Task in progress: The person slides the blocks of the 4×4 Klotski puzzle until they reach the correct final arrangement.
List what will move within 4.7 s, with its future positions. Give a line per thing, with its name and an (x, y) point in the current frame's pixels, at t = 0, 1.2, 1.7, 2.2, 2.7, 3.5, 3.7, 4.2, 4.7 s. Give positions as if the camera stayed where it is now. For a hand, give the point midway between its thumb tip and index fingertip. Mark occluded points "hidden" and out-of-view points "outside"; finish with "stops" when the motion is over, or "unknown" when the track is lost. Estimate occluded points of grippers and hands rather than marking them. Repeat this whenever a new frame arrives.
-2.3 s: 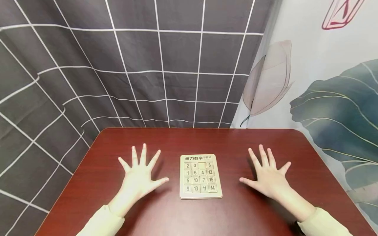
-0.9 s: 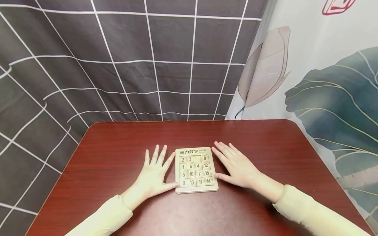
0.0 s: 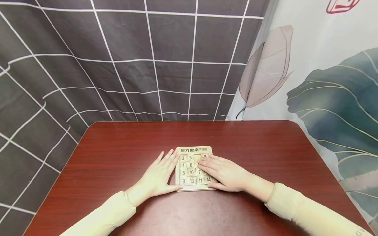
wooden number tile 4: (199, 164) (198, 155) stops
wooden number tile 7: (200, 172) (199, 170) (199, 165) stops
wooden number tile 11: (200, 180) (200, 180) (200, 180) (200, 180) (200, 177) (200, 171) stops
wooden number tile 13: (192, 180) (192, 180) (192, 180) (192, 180) (192, 180) (192, 180) (192, 179) (200, 179) hidden
right hand: (205, 176) (206, 176) (206, 172) (206, 177) (207, 187) (206, 182) (204, 188) (208, 189) (204, 189)

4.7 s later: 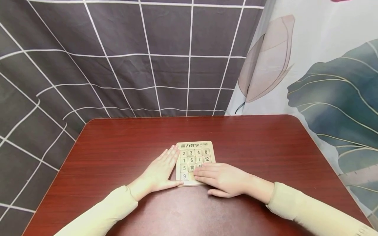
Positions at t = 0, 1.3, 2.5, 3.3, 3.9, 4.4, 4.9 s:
wooden number tile 9: (185, 176) (192, 176) hidden (193, 174) stops
wooden number tile 5: (184, 168) (184, 168) (185, 175) stops
right hand: (203, 187) (196, 179) (193, 179) (193, 172) (192, 166) (190, 160) (192, 167)

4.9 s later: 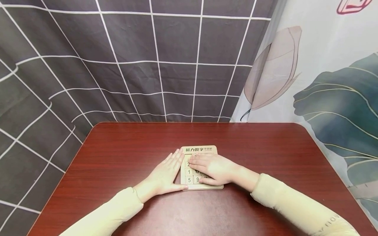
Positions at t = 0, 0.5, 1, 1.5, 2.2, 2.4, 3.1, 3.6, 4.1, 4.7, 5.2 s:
wooden number tile 12: hidden hidden hidden hidden hidden hidden (211, 163) (211, 163) (211, 162) (211, 155) (211, 155)
right hand: (196, 172) (202, 166) (196, 166) (204, 164) (206, 164) (202, 165) (215, 164) (209, 165) (215, 169) (215, 162) (216, 166)

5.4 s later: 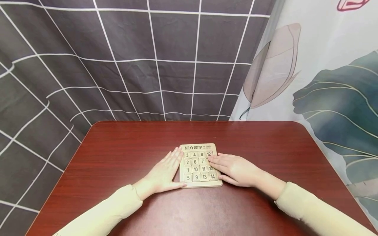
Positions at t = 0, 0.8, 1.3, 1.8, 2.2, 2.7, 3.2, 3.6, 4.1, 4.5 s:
wooden number tile 13: (204, 177) (204, 177) (204, 177) (204, 177) (204, 177) (207, 177) (213, 177) hidden hidden hidden
wooden number tile 9: (196, 177) (196, 177) (196, 177) (196, 177) (196, 177) (196, 177) (196, 177) (198, 177) (205, 178) hidden
wooden number tile 14: (213, 176) (213, 176) (213, 176) (211, 169) (211, 168) (212, 168) hidden hidden hidden hidden
right hand: (215, 171) (214, 169) (217, 182) (216, 174) (214, 180) (214, 187) (217, 184) (205, 186) stops

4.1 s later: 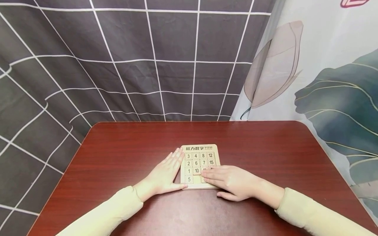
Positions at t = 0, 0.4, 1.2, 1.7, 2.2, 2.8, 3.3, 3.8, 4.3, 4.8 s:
wooden number tile 5: (189, 179) (189, 179) (193, 179) (198, 179) stops
wooden number tile 1: (189, 171) (189, 171) (189, 171) (189, 171) (189, 173) (189, 179) stops
wooden number tile 2: (189, 163) (189, 163) (189, 163) (189, 163) (189, 163) (189, 163) (188, 164) (189, 170) stops
right hand: (211, 187) (209, 188) (201, 187) (203, 183) (198, 182) (199, 182) (197, 172) (198, 179) (196, 163) (195, 168)

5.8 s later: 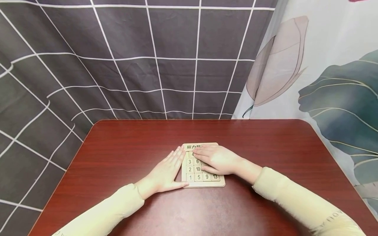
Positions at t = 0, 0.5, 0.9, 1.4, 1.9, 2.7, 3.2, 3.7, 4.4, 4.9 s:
right hand: (199, 162) (201, 160) (213, 161) (207, 161) (211, 160) (216, 161) (214, 162) (218, 166) stops

